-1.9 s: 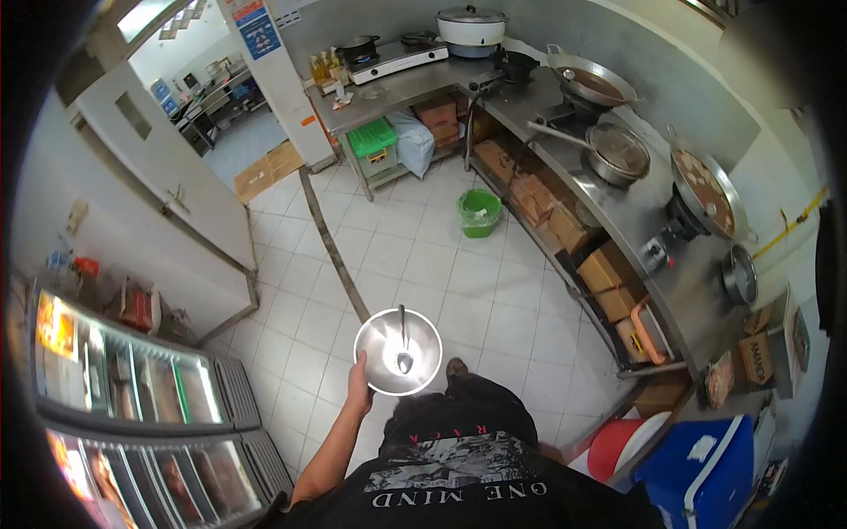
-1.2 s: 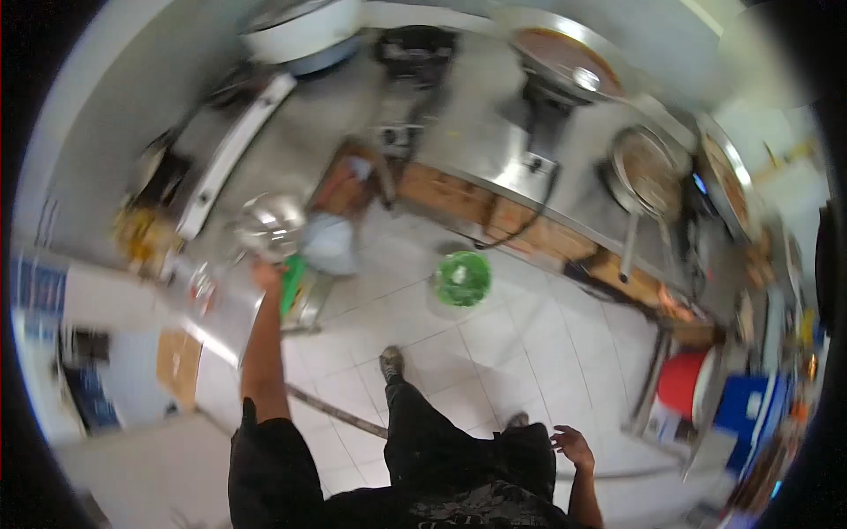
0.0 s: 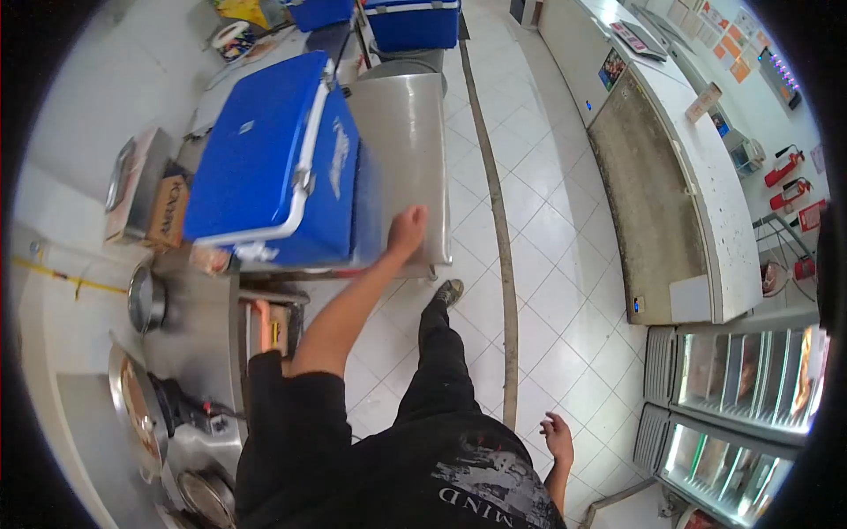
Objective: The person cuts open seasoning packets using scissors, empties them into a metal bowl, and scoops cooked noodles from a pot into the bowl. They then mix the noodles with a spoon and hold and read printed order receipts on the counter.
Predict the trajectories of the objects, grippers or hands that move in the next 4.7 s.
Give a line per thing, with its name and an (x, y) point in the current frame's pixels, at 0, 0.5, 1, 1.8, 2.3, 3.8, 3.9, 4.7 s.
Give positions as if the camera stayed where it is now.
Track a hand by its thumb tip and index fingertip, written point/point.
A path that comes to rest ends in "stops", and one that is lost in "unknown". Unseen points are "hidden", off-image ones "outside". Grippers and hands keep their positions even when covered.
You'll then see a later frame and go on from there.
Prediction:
left hand: (424, 210)/(423, 212) (355, 90)/(343, 88) (398, 111)/(400, 106) outside outside outside outside outside
right hand: (546, 425)/(547, 416) (535, 405)/(533, 406) (525, 417)/(526, 416) outside outside unknown

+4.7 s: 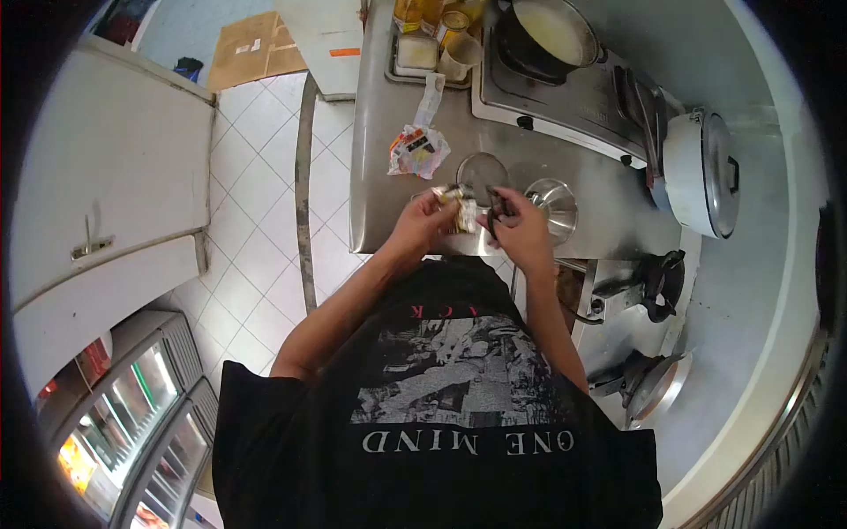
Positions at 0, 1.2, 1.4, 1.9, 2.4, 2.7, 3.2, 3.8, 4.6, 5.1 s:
black-handled scissors: (494, 216) (530, 238) (498, 239) (454, 232) (456, 227) stops
silver foil seasoning packet: (457, 210) (481, 194) (466, 209) (422, 250) (482, 230) (516, 218) (513, 209) (515, 206) (539, 229) (534, 226)
left hand: (456, 203)/(460, 194) (521, 222)/(510, 201) (487, 232)/(483, 211) (424, 253)/(426, 241) (526, 219)/(516, 221) (539, 213)/(540, 209) (542, 218)/(545, 209) (551, 218)/(552, 204) (661, 398)/(663, 386) (443, 220)/(451, 222)
right hand: (483, 221)/(491, 197) (529, 265)/(523, 234) (494, 259)/(487, 234) (465, 243)/(460, 225) (544, 218)/(541, 212) (564, 227)/(563, 216) (569, 216)/(568, 212) (558, 221)/(556, 217) (542, 220)/(544, 217) (535, 216)/(540, 216)

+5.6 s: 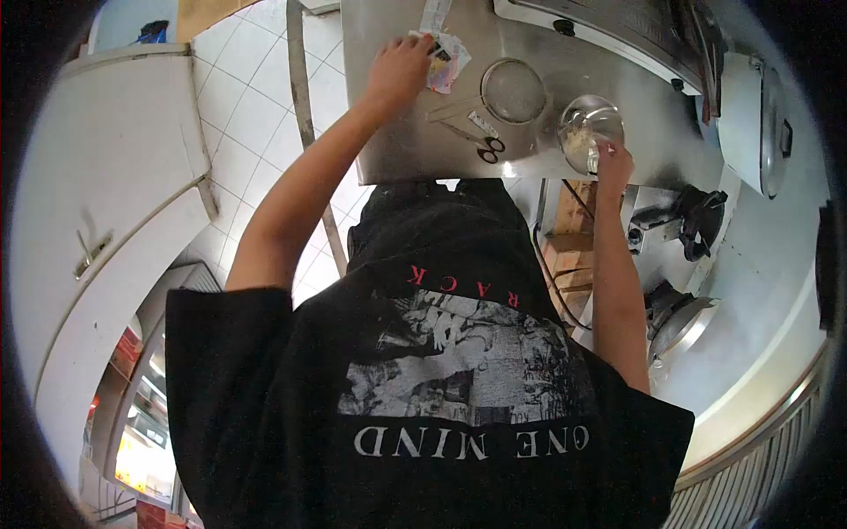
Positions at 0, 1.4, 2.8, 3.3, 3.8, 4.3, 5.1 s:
black-handled scissors: (480, 144) (553, 176) (515, 171) (512, 174) (513, 172) (508, 156) hidden
silver foil seasoning packet: (594, 156) hidden hidden hidden (397, 120) stops
orange and black sauce packet: (435, 52) (449, 104) (429, 95) (444, 119) (460, 138) (472, 151) (531, 127)
left hand: (430, 61)/(427, 41) (476, 130)/(443, 105) (420, 127)/(400, 89) (441, 156)/(430, 113) (462, 167)/(456, 132) (473, 172)/(474, 142) (545, 131)/(546, 114)
right hand: (606, 143)/(607, 141) (560, 214)/(540, 163) (519, 213)/(497, 150) (542, 217)/(511, 163) (535, 205)/(511, 157) (529, 189)/(512, 149) (559, 165)/(552, 152)

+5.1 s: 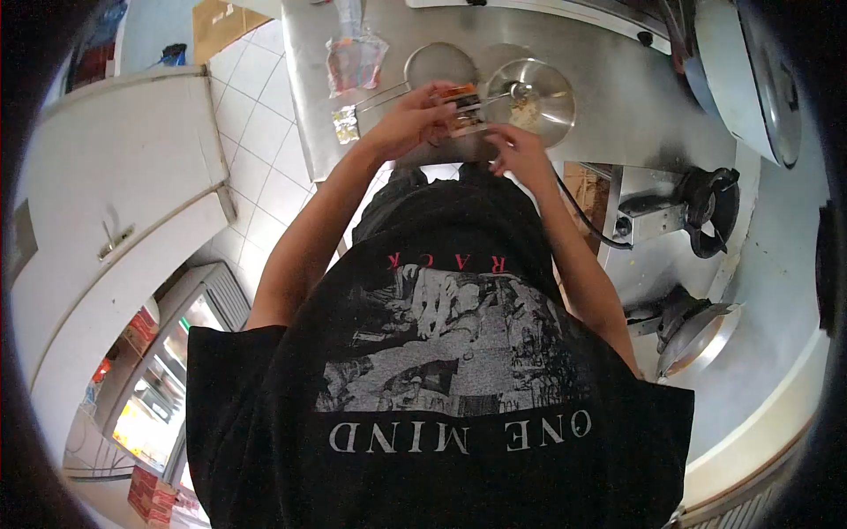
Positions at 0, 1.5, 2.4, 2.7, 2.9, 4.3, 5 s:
orange and black sauce packet: (463, 110) (518, 102) (519, 100) (522, 98) (523, 99) (541, 104) (360, 133)
left hand: (451, 107)/(458, 90) (532, 106)/(536, 100) (533, 104)/(530, 101) (536, 102)/(530, 98) (536, 105)/(533, 101) (355, 121)/(354, 117) (302, 138)/(306, 138)
right hand: (494, 144)/(487, 132) (537, 112)/(538, 107) (538, 107)/(536, 101) (552, 105)/(540, 98) (550, 106)/(541, 101) (543, 96)/(544, 90) (398, 118)/(400, 110)

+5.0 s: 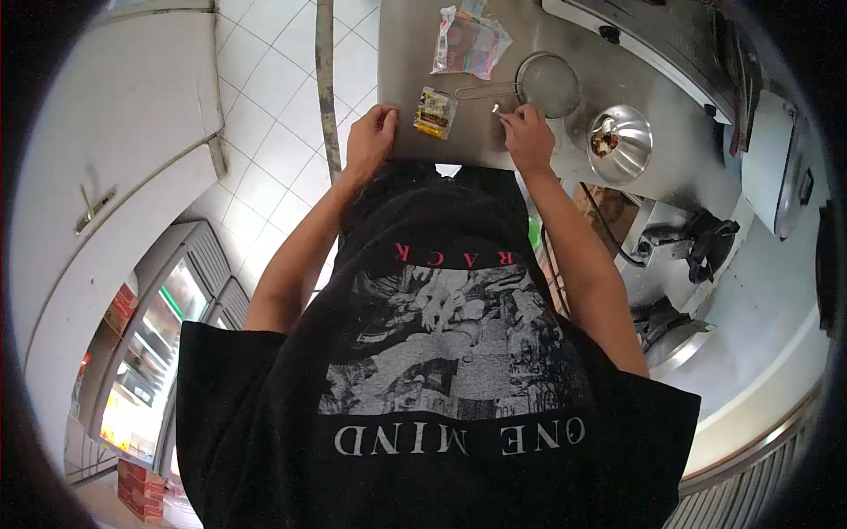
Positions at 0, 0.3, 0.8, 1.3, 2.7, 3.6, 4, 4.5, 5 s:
wire mesh strainer: (547, 86) (547, 86) (547, 86) (547, 86) (548, 87) (543, 77) (520, 20) (514, 22) outside
left hand: (394, 114)/(393, 112) (379, 109)/(382, 108) (398, 103)/(400, 100) (391, 119)/(392, 115) (474, 98)/(473, 95) (516, 92)/(511, 83) (522, 82)/(524, 85) (607, 127)/(601, 99) (447, 108)/(443, 90)
right hand: (504, 120)/(507, 112) (503, 120)/(508, 115) (505, 114)/(513, 110) (500, 120)/(506, 112) (616, 170)/(616, 167) (577, 154)/(569, 147) (557, 157)/(548, 153) (611, 142)/(591, 121) unknown

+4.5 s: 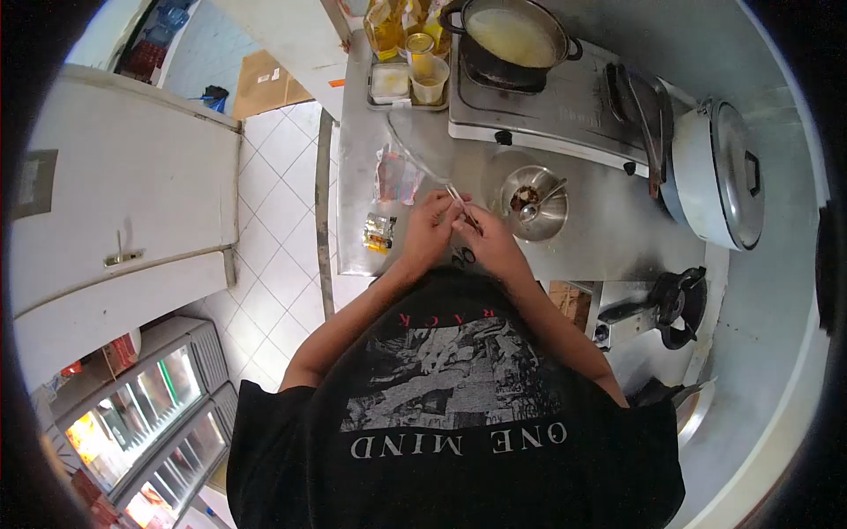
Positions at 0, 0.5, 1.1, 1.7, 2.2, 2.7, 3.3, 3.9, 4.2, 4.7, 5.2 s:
wire mesh strainer: (413, 152) (527, 34) (507, 26) (497, 37) (515, 31) (486, 38) (512, 31) (502, 44) (490, 36) (517, 16) (487, 39)
left hand: (461, 207)/(460, 189) (358, 221)/(361, 210) (354, 224)/(359, 214) (366, 235)/(373, 225) (354, 240)/(360, 230) (357, 238)/(361, 228) (355, 234)/(360, 224) (356, 242)/(360, 233) (348, 239)/(353, 228) (360, 241)/(364, 231) (354, 243)/(358, 233)
right hand: (462, 217)/(453, 208) (593, 55)/(585, 47) (560, 28)/(553, 38) (547, 45)/(545, 45) (564, 24)/(564, 27) (531, 45)/(527, 52) (551, 27)/(551, 30) (549, 48)/(550, 49) (542, 45)/(539, 50) (556, 16)/(558, 17) (525, 43)/(526, 50)

